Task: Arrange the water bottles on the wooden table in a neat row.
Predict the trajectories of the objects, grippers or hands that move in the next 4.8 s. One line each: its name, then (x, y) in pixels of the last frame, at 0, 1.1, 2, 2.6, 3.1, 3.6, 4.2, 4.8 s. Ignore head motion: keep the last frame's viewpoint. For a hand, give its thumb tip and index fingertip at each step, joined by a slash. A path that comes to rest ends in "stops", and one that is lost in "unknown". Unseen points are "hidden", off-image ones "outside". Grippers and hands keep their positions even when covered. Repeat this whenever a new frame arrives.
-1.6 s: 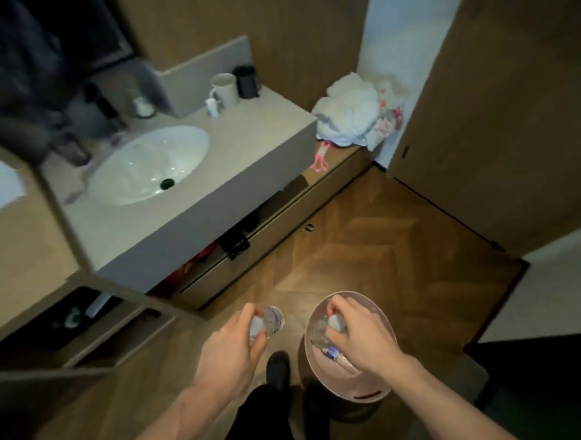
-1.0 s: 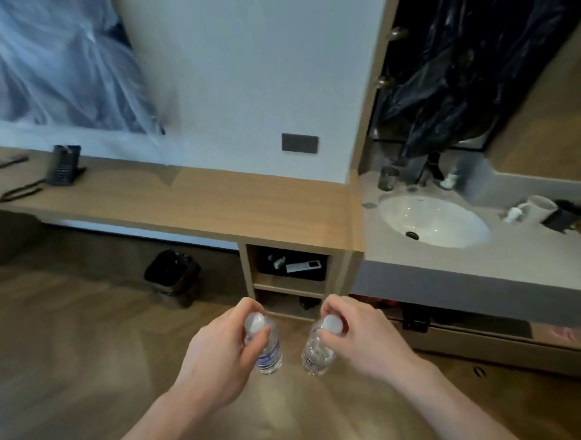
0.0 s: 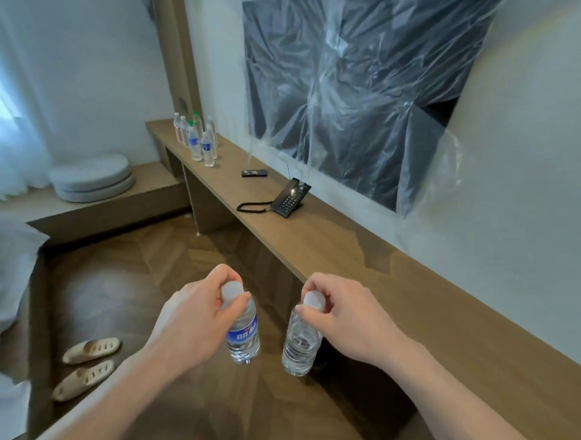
blue-label water bottle: (241, 327) (163, 158) (159, 112) (168, 91) (194, 97) (205, 124) (198, 117) hidden
clear ribbed unlabeled bottle: (303, 336) (197, 159) (193, 120) (191, 110) (209, 116) (214, 132) (211, 126) hidden
left hand: (246, 290)/(236, 291) (168, 142)/(163, 141) (161, 100)/(156, 100) (172, 77)/(168, 77) (198, 86)/(195, 86) (208, 119)/(209, 117) (208, 112)/(212, 111) (192, 117)/(203, 117)
right hand: (294, 304)/(308, 303) (197, 145)/(205, 146) (190, 112)/(196, 112) (196, 105)/(198, 105) (213, 114)/(214, 114) (218, 130)/(220, 130) (215, 122)/(223, 122) (184, 135)/(196, 135)

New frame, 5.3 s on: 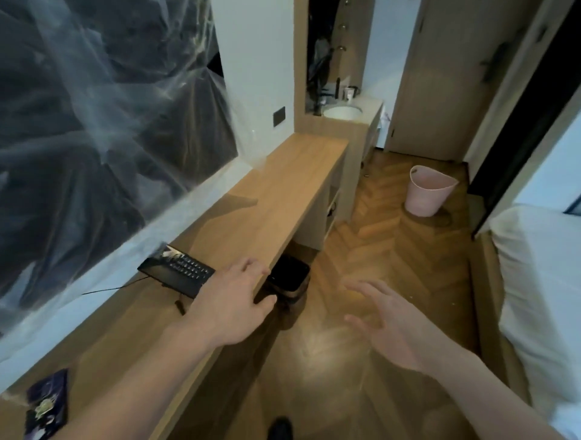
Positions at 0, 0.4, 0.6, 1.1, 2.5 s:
left hand: (281, 290)/(274, 266) (332, 218)/(329, 201) (343, 192)/(342, 178) (403, 164)/(402, 154) (454, 119)/(455, 114)
right hand: (345, 313)/(343, 281) (384, 237)/(385, 215) (387, 206)/(391, 189) (433, 180)/(438, 169) (478, 127)/(481, 125)

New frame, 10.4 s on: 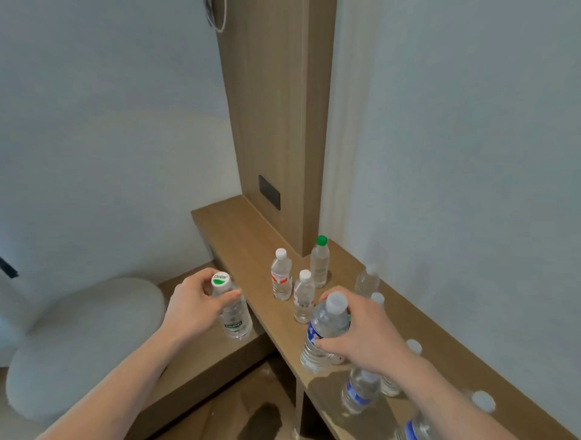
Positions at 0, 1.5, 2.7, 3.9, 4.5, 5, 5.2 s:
bottle with white-and-green cap: (231, 308) (282, 231) (349, 237) (345, 226) stops
purple-blue-label water bottle: (325, 332) (334, 295) (335, 301) stops
green-capped clear bottle: (320, 262) (320, 262) (320, 262) (320, 262) (318, 258) (341, 255) (357, 252)
left hand: (242, 289)/(231, 284) (291, 229)/(292, 224) (361, 227)/(359, 223) (316, 233)/(320, 227) (321, 242)/(324, 228) (346, 243)/(352, 238) (362, 239)/(370, 233)
right hand: (314, 343)/(323, 310) (326, 293)/(336, 275) (403, 294)/(403, 287) (370, 271)/(369, 264) (348, 257)/(348, 248) (361, 254)/(371, 245) (372, 255)/(382, 248)

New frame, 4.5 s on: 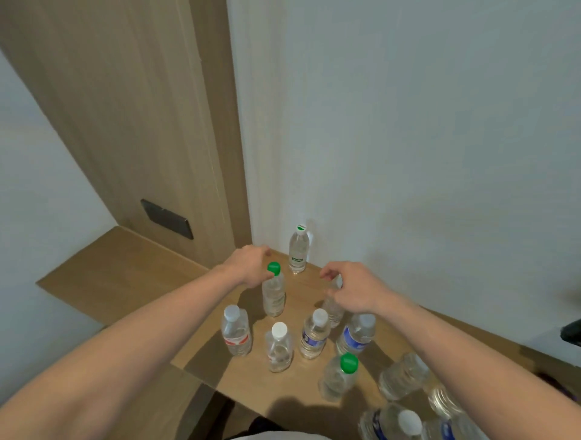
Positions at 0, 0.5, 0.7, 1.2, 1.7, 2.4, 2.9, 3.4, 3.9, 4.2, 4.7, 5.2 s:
bottle with white-and-green cap: (299, 249) (299, 249) (299, 249) (295, 248) (291, 242) (287, 243) stops
green-capped clear bottle: (273, 290) (297, 275) (313, 264) (314, 257) (310, 253) (303, 243) stops
red-label water bottle: (236, 331) (236, 331) (236, 331) (236, 331) (236, 331) (236, 331) (236, 331) (242, 325) (284, 255) (319, 240) (326, 257) (322, 260)
white-capped bottle with pale label: (279, 347) (279, 347) (279, 347) (279, 347) (279, 347) (279, 347) (279, 347) (278, 343) (312, 258) (347, 241) (350, 261) (343, 261)
left hand: (276, 275)/(270, 253) (301, 260)/(303, 250) (316, 248)/(320, 238) (318, 244)/(322, 229) (290, 227)/(296, 221) (290, 229)/(295, 214) (238, 311)/(247, 294) (244, 309)/(243, 299) (285, 234)/(292, 222) (322, 215)/(329, 208) (326, 236)/(339, 230) (321, 237)/(336, 232)
right hand: (325, 289)/(318, 275) (330, 273)/(332, 255) (339, 268)/(342, 253) (324, 254)/(335, 234) (309, 236)/(317, 232) (309, 231)/(316, 220) (297, 325)/(291, 305) (273, 329)/(280, 324) (322, 221)/(329, 225) (353, 211)/(360, 210) (355, 239)/(362, 235) (346, 244)/(352, 238)

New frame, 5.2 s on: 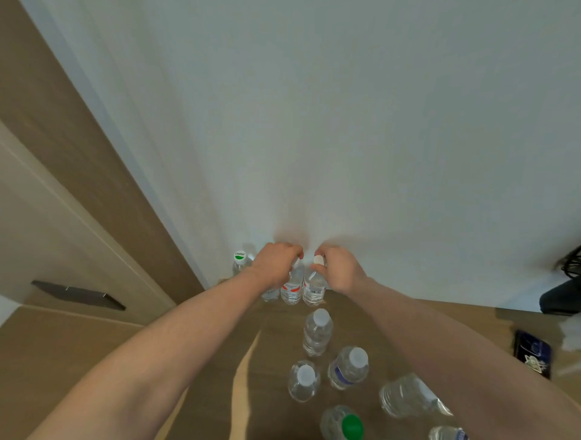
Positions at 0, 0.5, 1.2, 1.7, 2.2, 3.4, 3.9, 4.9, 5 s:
blue-label water bottle: (348, 367) (348, 367) (348, 367) (356, 371) (403, 312) (372, 290) stops
purple-blue-label water bottle: (304, 381) (304, 381) (304, 381) (319, 376) (368, 319) (346, 288) stops
clear unlabeled white-capped bottle: (317, 332) (317, 332) (317, 332) (317, 332) (317, 332) (317, 332) (317, 332) (300, 357) (292, 346)
clear unlabeled white-capped bottle: (408, 396) (408, 396) (408, 396) (408, 396) (408, 396) (408, 396) (408, 396) (404, 392) (394, 379)
left hand: (285, 264)/(299, 253) (292, 263)/(293, 251) (314, 382)/(322, 358) (329, 370)/(337, 352) (376, 298)/(378, 284) (359, 276)/(353, 257) (325, 333)/(327, 301) (305, 334)/(289, 332) (297, 326)/(284, 322)
right hand: (313, 264)/(318, 254) (338, 290)/(334, 268) (395, 410)/(384, 374) (364, 354)/(362, 339) (411, 296)/(410, 288) (382, 272)/(381, 258) (379, 386)/(368, 355) (414, 379)/(407, 373) (398, 368)/(393, 364)

